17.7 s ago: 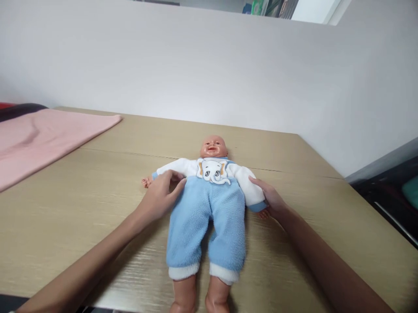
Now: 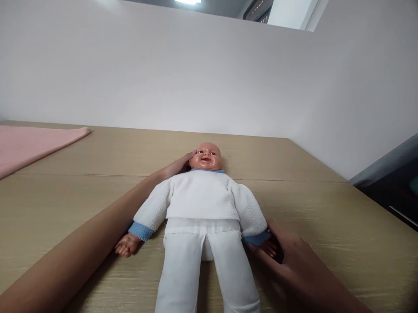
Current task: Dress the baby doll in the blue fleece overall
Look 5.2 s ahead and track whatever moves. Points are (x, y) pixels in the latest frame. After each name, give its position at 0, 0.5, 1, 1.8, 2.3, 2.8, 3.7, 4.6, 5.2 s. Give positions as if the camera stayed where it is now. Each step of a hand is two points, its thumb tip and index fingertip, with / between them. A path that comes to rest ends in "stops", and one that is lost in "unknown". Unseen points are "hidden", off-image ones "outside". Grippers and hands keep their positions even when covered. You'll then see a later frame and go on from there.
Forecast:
left hand: (199, 149)/(212, 161) (195, 151)/(200, 160) (185, 206)/(185, 186) unknown

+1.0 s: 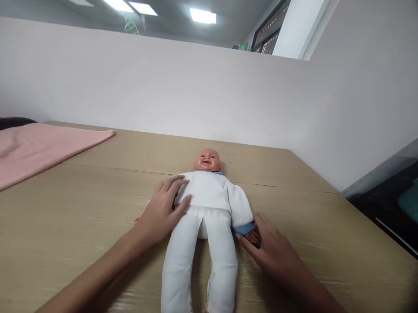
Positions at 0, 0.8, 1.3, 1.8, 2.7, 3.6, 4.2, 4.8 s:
right hand: (240, 230)/(240, 219) outside/(235, 289) unknown

